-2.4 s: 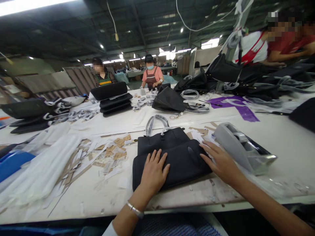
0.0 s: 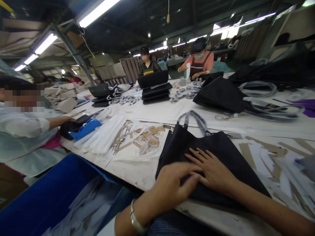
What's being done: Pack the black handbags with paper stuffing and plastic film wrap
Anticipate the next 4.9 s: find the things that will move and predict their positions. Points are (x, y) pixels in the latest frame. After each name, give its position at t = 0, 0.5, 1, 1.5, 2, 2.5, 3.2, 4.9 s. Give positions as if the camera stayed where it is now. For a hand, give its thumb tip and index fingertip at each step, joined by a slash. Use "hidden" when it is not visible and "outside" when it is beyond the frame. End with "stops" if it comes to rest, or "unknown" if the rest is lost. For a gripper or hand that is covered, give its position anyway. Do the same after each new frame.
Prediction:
clear plastic film strip: (137, 158) (115, 184) (115, 184) (141, 154) (176, 156) stops
left hand: (197, 180)/(199, 173) (185, 160)/(182, 147) (144, 164)/(150, 165) (127, 151)/(132, 143) (197, 158)/(198, 147) (200, 159)/(201, 150) stops
right hand: (190, 174)/(185, 156) (194, 161)/(189, 151) (186, 166)/(181, 150) (185, 166)/(181, 150) (193, 160)/(184, 151) (290, 211)/(275, 205) (285, 184)/(282, 176) outside

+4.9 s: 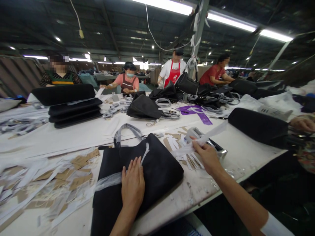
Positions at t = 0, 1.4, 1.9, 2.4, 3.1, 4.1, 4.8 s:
clear plastic film strip: (114, 180) (130, 168) (140, 166) (140, 168) (135, 170) (136, 169) (134, 171)
left hand: (140, 168)/(141, 158) (119, 170)/(119, 157) (134, 167)/(135, 152) (152, 170)/(157, 160) (153, 172)/(155, 158) (144, 183)/(146, 167) (144, 186)/(147, 169)
right hand: (193, 140)/(191, 137) (135, 170)/(134, 167) (125, 195)/(116, 180) (121, 218)/(111, 198) (164, 170)/(156, 161) (165, 170)/(158, 160) (216, 145)/(216, 148)

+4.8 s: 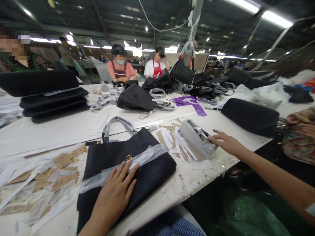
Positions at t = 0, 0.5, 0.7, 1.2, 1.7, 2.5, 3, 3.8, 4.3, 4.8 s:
piece of clear tape: hidden hidden (219, 136) (220, 164) (184, 168) (137, 161) (138, 159) hidden hidden hidden
piece of clear tape: hidden hidden hidden hidden hidden hidden hidden hidden (222, 144) (226, 162)
right hand: (209, 137)/(209, 140) (218, 130)/(214, 132) (233, 137)/(227, 137) (224, 156)/(223, 159) (197, 165)/(191, 165) (146, 155)/(158, 154) (156, 152)/(152, 145) (210, 135)/(207, 139) (231, 146)/(228, 147) (236, 155)/(232, 152)

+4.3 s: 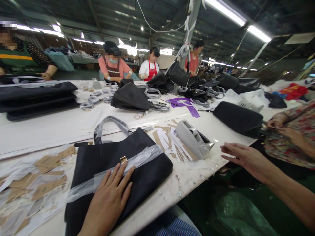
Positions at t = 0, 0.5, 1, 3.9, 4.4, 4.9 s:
white foam padding sheet: hidden hidden hidden hidden outside (147, 197)
white foam padding sheet: hidden hidden hidden hidden outside (155, 165)
piece of clear tape: (217, 144) (220, 161) (133, 164) hidden hidden hidden
right hand: (225, 146)/(222, 147) (229, 155)/(225, 152) (151, 160)/(155, 161) unknown

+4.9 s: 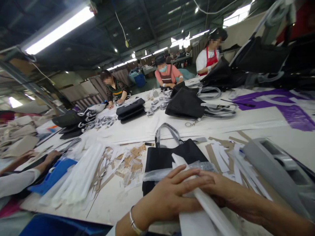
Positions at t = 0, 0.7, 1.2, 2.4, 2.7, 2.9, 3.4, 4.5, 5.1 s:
black handbag with gold clasp: (175, 167) (175, 167) (186, 176) (190, 160) (192, 155) (184, 167) (182, 170) stops
white foam padding sheet: (193, 222) (234, 135) (225, 134) (199, 148) (200, 147) (206, 156) (206, 154) (205, 160) (208, 164)
white foam padding sheet: (203, 197) (139, 151) (144, 147) stops
left hand: (198, 209)/(202, 208) (147, 140)/(141, 129) (196, 156)/(199, 148) (194, 150)/(195, 146) (193, 150)/(194, 148) (194, 150)/(194, 150) (202, 158)/(204, 153) (206, 164)/(200, 161) (202, 162)/(204, 154)
right hand: (196, 184)/(185, 177) (231, 137)/(232, 136) (216, 138)/(218, 137) (226, 185)/(218, 186) (217, 182)/(216, 186) (234, 189)/(235, 195) (223, 174)/(216, 174) (219, 176)/(218, 180) (220, 180)/(223, 187)

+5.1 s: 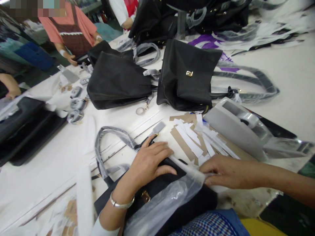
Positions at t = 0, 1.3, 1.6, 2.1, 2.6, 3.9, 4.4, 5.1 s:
black handbag with gold clasp: (157, 200) (151, 196) (149, 199) (148, 201) (152, 200) outside outside outside
white foam padding sheet: (186, 168) (187, 186) (186, 186) (185, 190) (189, 170) hidden hidden hidden
left hand: (180, 176)/(175, 155) (186, 199)/(170, 187) (185, 198)/(169, 186) (186, 196)/(169, 183) (183, 166)/(173, 161) (173, 163)/(174, 151) outside/(173, 205) outside
right hand: (206, 183)/(211, 188) (199, 168)/(200, 168) (199, 166)/(198, 153) (192, 169)/(196, 175) (196, 173)/(191, 173) (189, 200)/(179, 175) outside/(136, 228) (88, 194)/(93, 179)

